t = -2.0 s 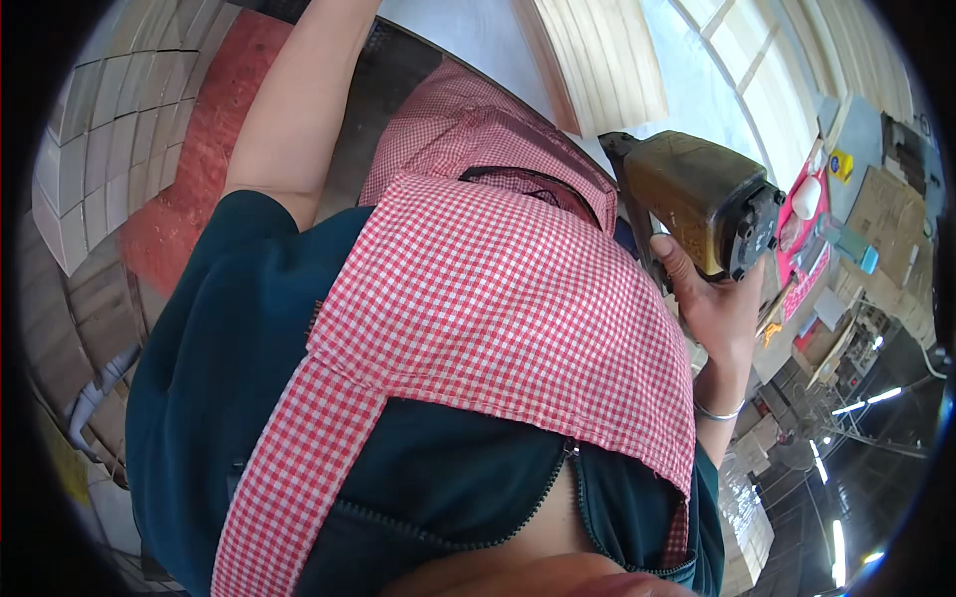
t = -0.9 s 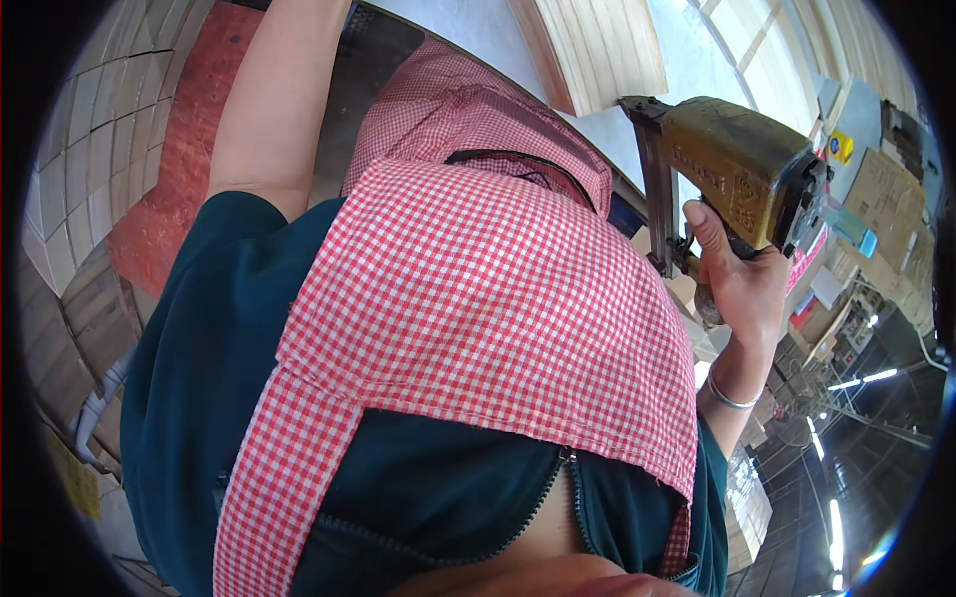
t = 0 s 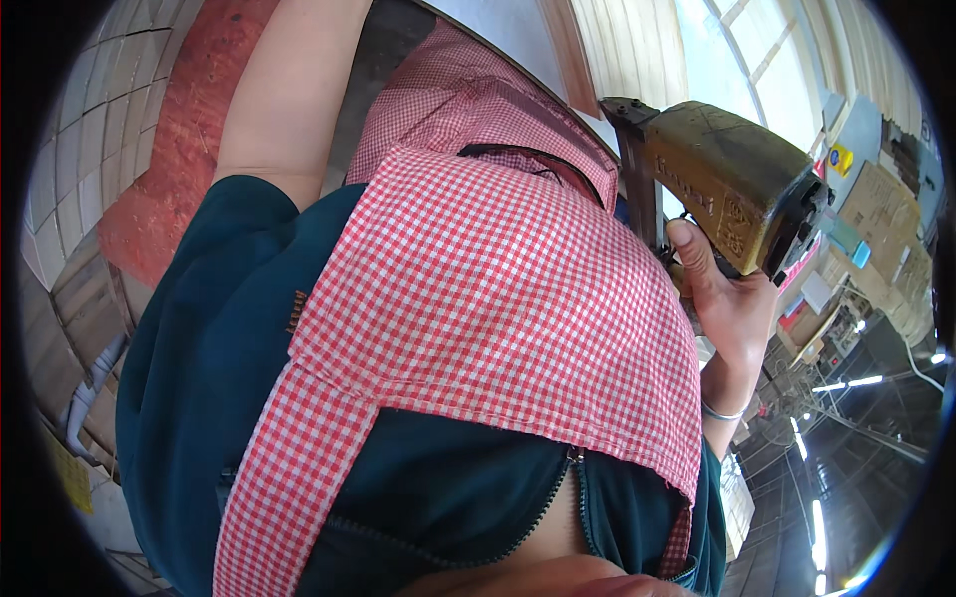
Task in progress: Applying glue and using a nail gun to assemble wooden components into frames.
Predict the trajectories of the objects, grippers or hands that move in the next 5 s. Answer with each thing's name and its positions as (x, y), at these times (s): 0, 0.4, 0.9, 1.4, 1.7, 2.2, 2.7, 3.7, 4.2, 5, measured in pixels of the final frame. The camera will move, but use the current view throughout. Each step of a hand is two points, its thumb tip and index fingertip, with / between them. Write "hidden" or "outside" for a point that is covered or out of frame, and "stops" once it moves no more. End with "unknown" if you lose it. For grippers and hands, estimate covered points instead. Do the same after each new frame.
pneumatic nail gun: (714, 179) (709, 176) (744, 246) (772, 243) (771, 231) (768, 225) (717, 186) (733, 125) (746, 124) (768, 250)
rectangular wooden box: (620, 52) (615, 49) (608, 28) (695, 84) (704, 91) (703, 92) (657, 60) (628, 41) (623, 45) outside
left hand: outside outside outside (661, 96)/(677, 37) (661, 120)/(671, 58) (664, 146)/(675, 54) (572, 108)/outside (583, 96)/outside (585, 98)/outside (292, 19)/(347, 36)
right hand: (677, 221)/(689, 212) (659, 231)/(702, 197) (712, 269)/(739, 249) (735, 254)/(743, 253) (738, 242)/(744, 234) (728, 236)/(735, 234) (665, 226)/(696, 200) (675, 172)/(711, 146) (708, 154)/(718, 162) (753, 257)/(765, 267)

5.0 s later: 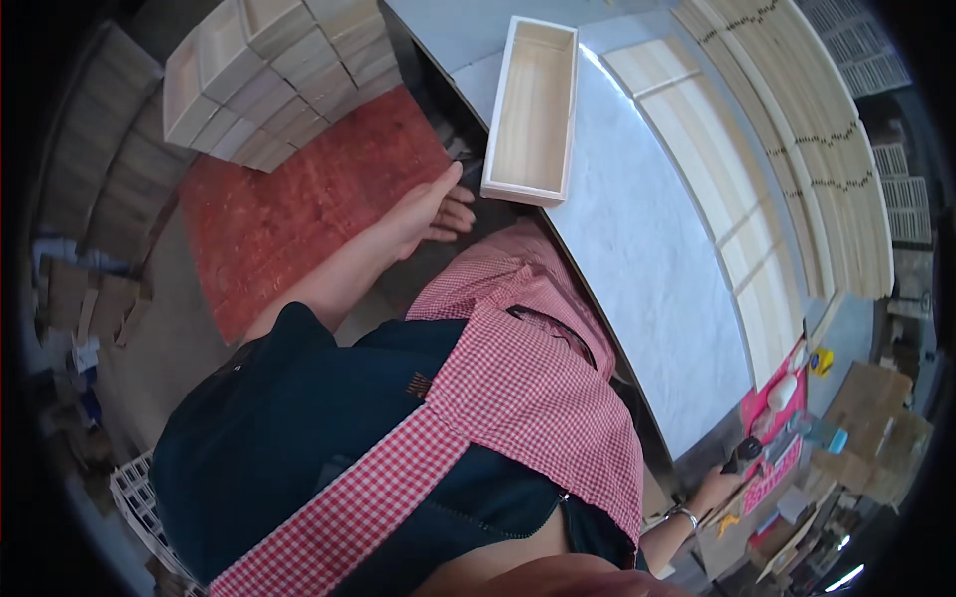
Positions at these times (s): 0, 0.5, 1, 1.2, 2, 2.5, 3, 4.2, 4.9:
pneumatic nail gun: (742, 454) hidden hidden hidden hidden hidden (714, 448) stops
rectangular wooden box: (532, 110) (512, 89) outside (261, 2) (259, 7) (262, 6) hidden hidden hidden
pink rag: (763, 424) hidden hidden hidden hidden hidden hidden (782, 367) (774, 402)
left hand: (453, 161)/(469, 194) (466, 133)/(475, 122) (224, 4)/(225, 9) (237, 2)/(236, 9) outside/(224, 7) outside outside (749, 310)/(742, 325) (722, 245)/(717, 259)
right hand: (727, 463)/(739, 472) (733, 453)/(743, 465) (750, 404)/(766, 406) (740, 406)/(756, 413) (736, 380)/(750, 383) (734, 380)/(749, 383) (719, 368)/(742, 365) (772, 353)/(781, 354) (782, 410)/(781, 414)

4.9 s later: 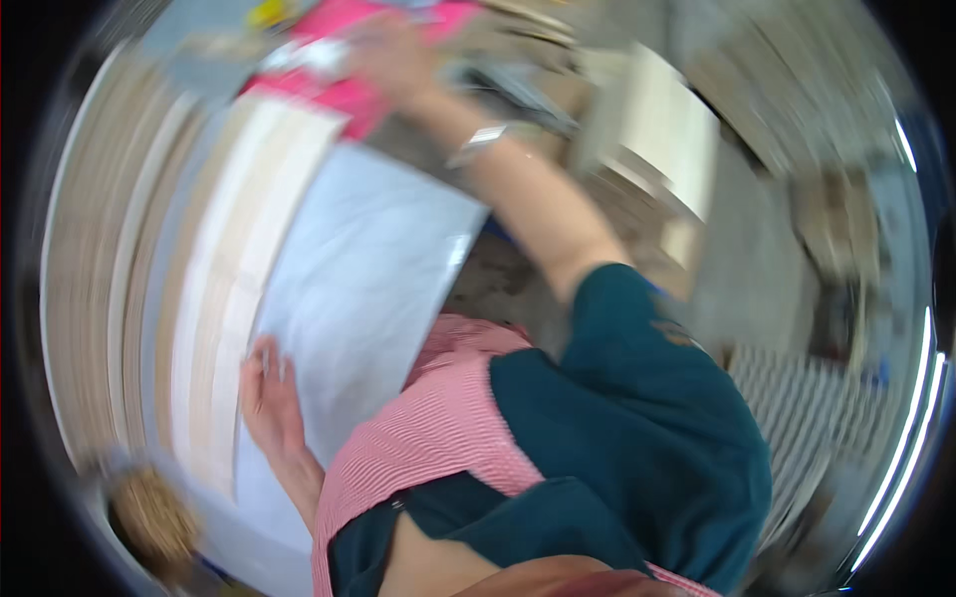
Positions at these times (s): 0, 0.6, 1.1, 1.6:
pink rag: (331, 99) (376, 48) stops
grooved wooden strip: (251, 284) (251, 284) (244, 312) (207, 301)
left hand: (241, 368)/(254, 363) (266, 480)/(292, 466) (238, 488)/(225, 474) (253, 494)/(253, 494)
right hand: (337, 72)/(347, 59) (301, 119)/(293, 89) (318, 187)/(292, 178) (312, 186)/(293, 176)

